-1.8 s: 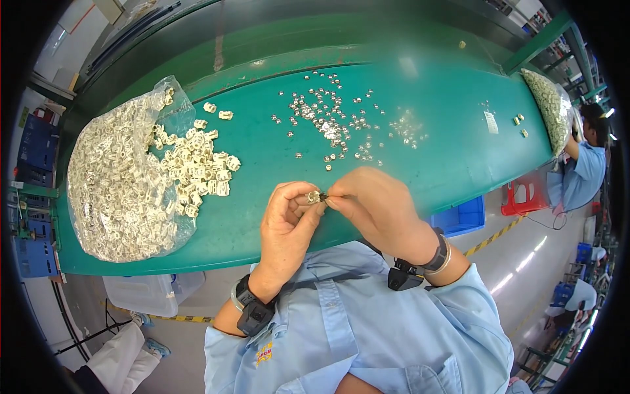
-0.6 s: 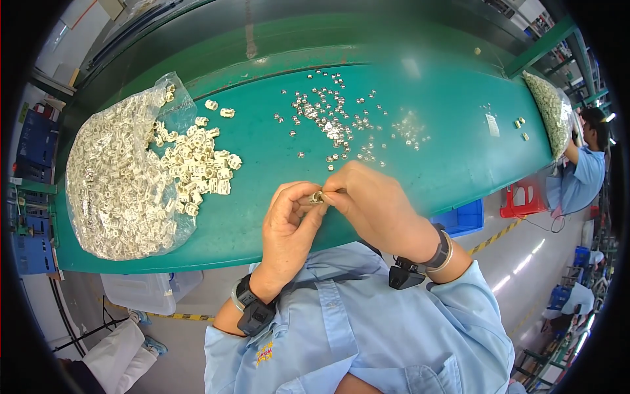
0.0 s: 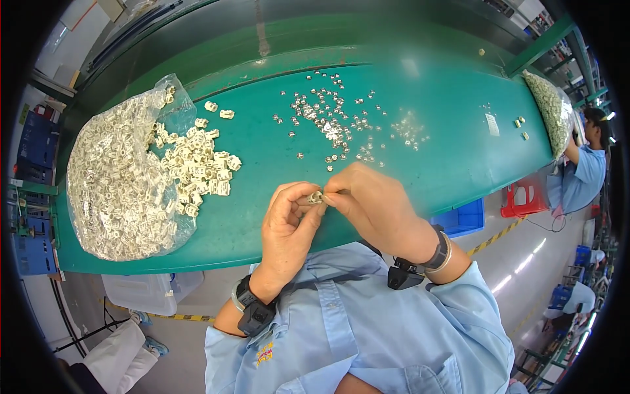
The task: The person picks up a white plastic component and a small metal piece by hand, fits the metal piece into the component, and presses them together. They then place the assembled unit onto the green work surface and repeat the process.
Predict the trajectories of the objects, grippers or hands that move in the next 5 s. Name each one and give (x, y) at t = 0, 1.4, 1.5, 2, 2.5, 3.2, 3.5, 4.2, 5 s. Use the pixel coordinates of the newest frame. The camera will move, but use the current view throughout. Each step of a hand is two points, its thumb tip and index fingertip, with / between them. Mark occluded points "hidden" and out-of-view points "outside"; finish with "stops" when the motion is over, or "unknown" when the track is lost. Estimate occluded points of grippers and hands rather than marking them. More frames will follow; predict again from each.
white plastic component: hidden (314, 197) (315, 197) (315, 198) (315, 198) (313, 195) (301, 174) (304, 29) (328, 26)
thin dark pick tool: (328, 193) (325, 193) (324, 193) (323, 193) (323, 192) (324, 194) (351, 183) stops
small round metal piece: (318, 196) (316, 196) (316, 196) (316, 198) (316, 197) (313, 195) (287, 180) hidden hidden
right hand: (330, 199)/(331, 190) (327, 200)/(330, 190) (324, 200)/(331, 190) (321, 198)/(331, 189) (321, 198)/(331, 189) (330, 197)/(334, 189) (359, 180)/(361, 174) (349, 199)/(353, 189) (360, 181)/(360, 176)

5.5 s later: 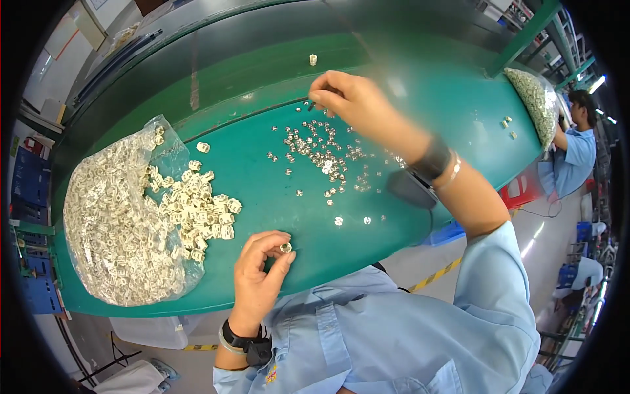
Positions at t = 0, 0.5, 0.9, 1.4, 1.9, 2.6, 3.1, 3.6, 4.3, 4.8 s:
white plastic component: (285, 247) (283, 255) (281, 252) (275, 235) (280, 236) (288, 237) (289, 238) (289, 237) (290, 237) hidden
thin dark pick tool: (312, 106) (302, 108) (302, 109) (314, 162) (302, 238) (297, 235) (296, 234) (296, 236) (300, 239) (301, 239)
small round metal piece: hidden hidden (301, 111) (311, 167) (297, 242) (287, 240) stops
left hand: (290, 258)/(286, 242) (290, 265)/(285, 249) (288, 261)/(282, 245) (283, 244)/(270, 228) unknown
right hand: (315, 96)/(316, 99) (299, 97)/(304, 96) (296, 99)/(301, 96) (317, 153)/(318, 148) (310, 237)/(309, 231) (300, 241)/(297, 233) (299, 240)/(296, 233) (298, 242)/(297, 236) (304, 246)/(304, 237) (305, 244)/(305, 237)

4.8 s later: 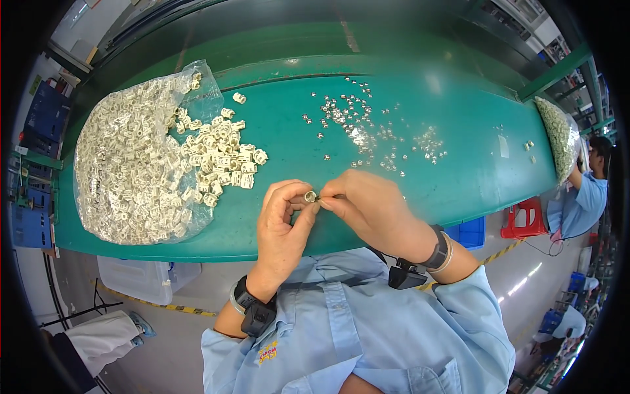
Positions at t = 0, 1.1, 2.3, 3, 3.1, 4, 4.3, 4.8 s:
white plastic component: hidden (313, 197) (313, 198) (311, 198) (310, 195) (351, 26) (371, 33) (371, 33)
right hand: (326, 204)/(328, 196) (328, 200)/(326, 192) (325, 200)/(324, 194) (320, 202)/(319, 194) (335, 194)/(334, 186) (342, 218)/(344, 209) (346, 221)/(349, 211) (344, 204)/(348, 197)

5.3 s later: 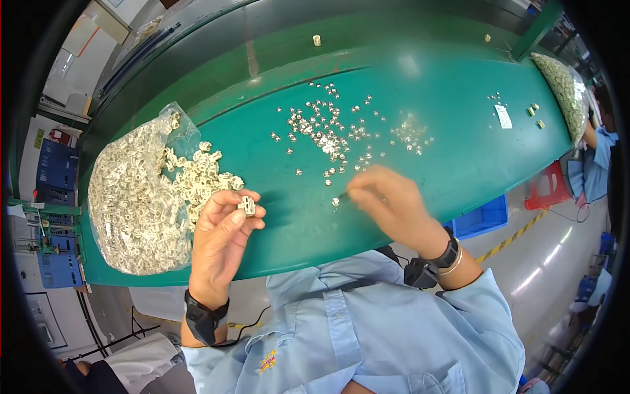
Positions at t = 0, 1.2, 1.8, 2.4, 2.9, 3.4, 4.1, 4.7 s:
white plastic component: (247, 206) (283, 222) (281, 226) (282, 225) hidden hidden hidden hidden
thin dark pick tool: (343, 194) (388, 170) (398, 138) (412, 141) (285, 230) (252, 229) (257, 234) (257, 234)
pile of small metal pieces: (329, 139) (329, 139) (329, 139) (329, 139) (329, 139) (329, 139) (330, 138) (334, 122)
left hand: (241, 215)/(241, 196) (275, 229)/(279, 206) (278, 234)/(275, 214) (272, 227)/(276, 210) (269, 231)/(281, 233) (238, 234)/(250, 233) (241, 237)/(256, 239) (240, 238)/(256, 238)
right hand: (355, 196)/(352, 191) (398, 167)/(399, 163) (405, 138)/(406, 134) (416, 137)/(415, 133) (331, 206)/(329, 172) (349, 139)/(358, 108) (311, 101)/(316, 83) (266, 135)/(265, 119)

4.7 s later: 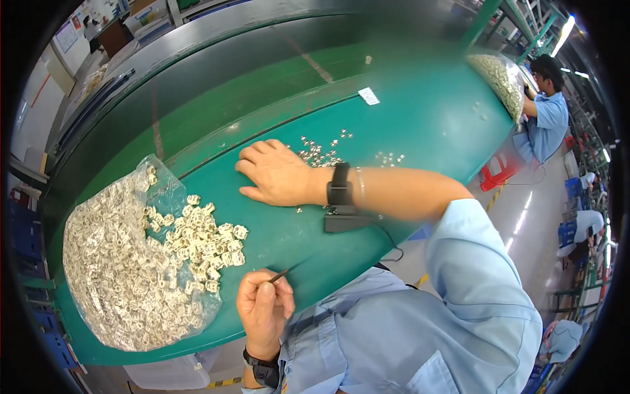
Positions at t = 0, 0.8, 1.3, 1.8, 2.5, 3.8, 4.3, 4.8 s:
pile of small metal pieces: (317, 158) (329, 172) (315, 171) (327, 172) (323, 175) (326, 188) (324, 182) (323, 177)
right hand: (252, 180)/(248, 164) (307, 119)/(298, 124) (242, 134)/(242, 152) (325, 117)/(320, 136) (407, 110)/(393, 113) (287, 165)/(288, 179) (311, 204)/(301, 194) (345, 175)/(338, 143)

